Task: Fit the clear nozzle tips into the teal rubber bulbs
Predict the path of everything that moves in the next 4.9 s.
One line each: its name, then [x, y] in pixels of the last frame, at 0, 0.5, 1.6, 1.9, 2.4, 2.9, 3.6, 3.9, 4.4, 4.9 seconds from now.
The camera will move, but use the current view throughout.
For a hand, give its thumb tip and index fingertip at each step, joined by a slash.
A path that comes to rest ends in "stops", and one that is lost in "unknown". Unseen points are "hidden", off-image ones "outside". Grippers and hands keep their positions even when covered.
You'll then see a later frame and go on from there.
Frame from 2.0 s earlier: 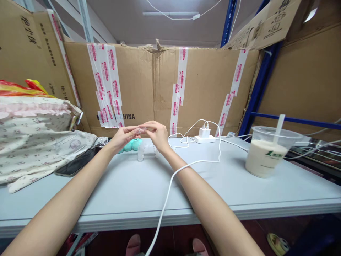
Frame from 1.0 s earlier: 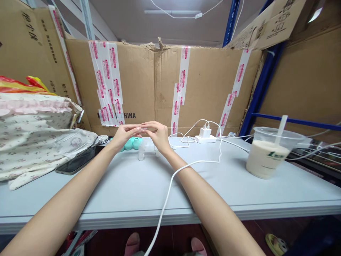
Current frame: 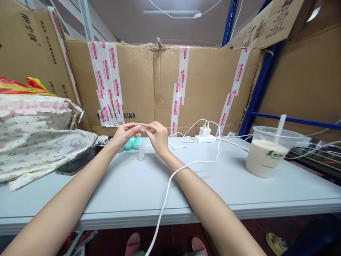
clear plastic nozzle tip: [140, 128] [142, 130] [146, 130] [143, 130] [130, 126] [149, 136] [150, 137] [152, 142] [154, 143] [151, 137]
small white round plug: [174, 147] [174, 147] [174, 147] [174, 147] [167, 139] [159, 130] [155, 136] [156, 142] hidden hidden
left hand: [140, 128]/[143, 125] [140, 129]/[144, 125] [145, 128]/[148, 128] [143, 129]/[146, 130] [137, 125]/[131, 122] [154, 139]/[154, 136] [154, 139]/[154, 137] [156, 142]/[156, 140] [156, 144]/[157, 142] [154, 139]/[155, 135]
right hand: [144, 130]/[141, 125] [143, 131]/[142, 128] [147, 133]/[146, 129] [146, 136]/[146, 132] [176, 137]/[177, 132] [163, 131]/[163, 132] [154, 136]/[154, 135] [154, 141]/[156, 140] [156, 142]/[158, 143] [153, 136]/[154, 133]

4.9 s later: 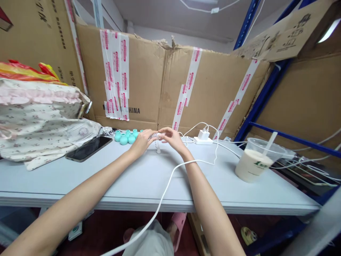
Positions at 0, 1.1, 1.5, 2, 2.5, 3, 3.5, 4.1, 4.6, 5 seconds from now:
clear plastic nozzle tip: [156, 136] [169, 127] [163, 127] [157, 131] [155, 136] [156, 140] [157, 138] [158, 130] [160, 140] [181, 126]
teal rubber bulb: [118, 137] [118, 137] [138, 122] [148, 133] [150, 137] [151, 139] [150, 137] [149, 133] [150, 138] [170, 132]
left hand: [159, 138]/[160, 134] [121, 130]/[118, 131] [141, 121]/[142, 120] [156, 135]/[154, 134] [156, 138]/[151, 137] [157, 144]/[152, 140] [158, 143]/[151, 141] [157, 135]/[155, 129] [140, 124]/[147, 120] [133, 120]/[135, 116]
right hand: [159, 136]/[159, 133] [170, 127]/[169, 127] [165, 130]/[164, 127] [159, 132]/[158, 130] [155, 138]/[156, 135] [155, 141]/[155, 139] [154, 139]/[154, 137] [160, 131]/[164, 119] [147, 142]/[147, 131] [167, 128]/[167, 129]

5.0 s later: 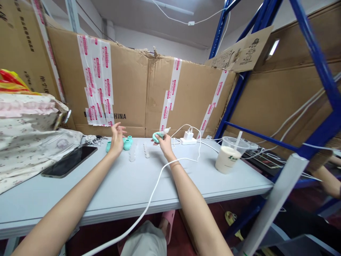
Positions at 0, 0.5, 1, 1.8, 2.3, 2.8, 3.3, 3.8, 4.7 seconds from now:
clear plastic nozzle tip: [166, 131] [189, 136] [189, 138] stops
teal rubber bulb: [157, 137] [183, 142] [187, 146] [189, 144] [186, 147] stops
small white round plug: hidden hidden hidden hidden hidden hidden [143, 142] [119, 129] [140, 140]
left hand: [119, 128]/[121, 123] [100, 128]/[99, 127] [113, 132]/[111, 129] [111, 131]/[110, 129] [113, 131]/[112, 130] [117, 132]/[118, 131] [144, 145]/[144, 141] [124, 131]/[121, 129] [142, 141]/[143, 140]
right hand: [154, 133]/[154, 134] [178, 138]/[181, 137] [184, 146]/[189, 146] [184, 142]/[197, 137] [151, 148]/[148, 143] [147, 154]/[148, 152] [146, 142]/[147, 142] [141, 147]/[140, 147] [142, 138]/[143, 138]

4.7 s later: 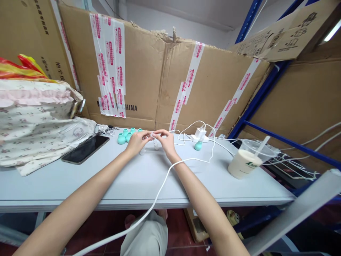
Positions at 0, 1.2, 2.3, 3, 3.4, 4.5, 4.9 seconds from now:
small white round plug: [151, 135] [154, 136] [155, 140] [156, 133] [168, 143] [167, 147] [167, 147]
left hand: [153, 136]/[154, 135] [151, 138]/[154, 135] [150, 141]/[157, 136] [153, 137]/[158, 128] [138, 127]/[135, 118] [141, 150]/[143, 142] [143, 153]/[146, 146]
right hand: [154, 133]/[154, 133] [157, 138]/[156, 134] [157, 141]/[155, 137] [157, 135]/[154, 132] [167, 144]/[168, 142] unknown

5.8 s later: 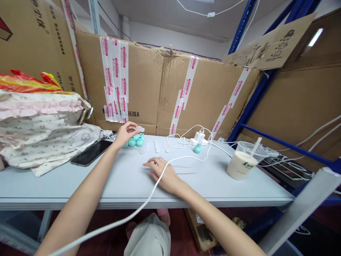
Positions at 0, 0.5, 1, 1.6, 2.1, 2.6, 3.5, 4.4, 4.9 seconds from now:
clear plastic nozzle tip: [141, 129] [140, 131] [142, 133] [150, 137] [151, 137] [150, 136] [147, 134] [142, 137] [141, 135]
left hand: [141, 131]/[138, 127] [140, 132]/[137, 129] [142, 134]/[141, 130] [151, 141]/[153, 136] [151, 138]/[154, 137] [149, 135]/[150, 133] [146, 134]/[146, 131] [142, 133]/[146, 134] [140, 131]/[143, 129]
right hand: [152, 172]/[145, 167] [148, 149]/[149, 149] [149, 146]/[149, 148] [152, 138]/[151, 135] [154, 136]/[151, 136] [152, 136]/[151, 133] [150, 147]/[149, 134] unknown

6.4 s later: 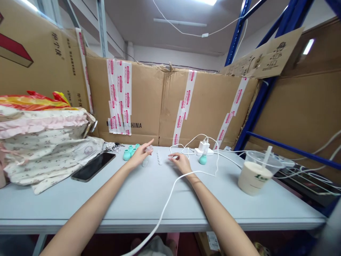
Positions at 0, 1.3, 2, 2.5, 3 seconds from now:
clear plastic nozzle tip: [150, 149] [164, 164] [164, 160] [174, 148] [174, 149]
left hand: [153, 150]/[154, 141] [159, 166]/[165, 165] [164, 166]/[167, 154] [130, 153]/[123, 149] unknown
right hand: [169, 158]/[169, 157] [168, 163]/[170, 167] [163, 162]/[163, 162] [178, 149]/[175, 149] [178, 149]/[174, 149]

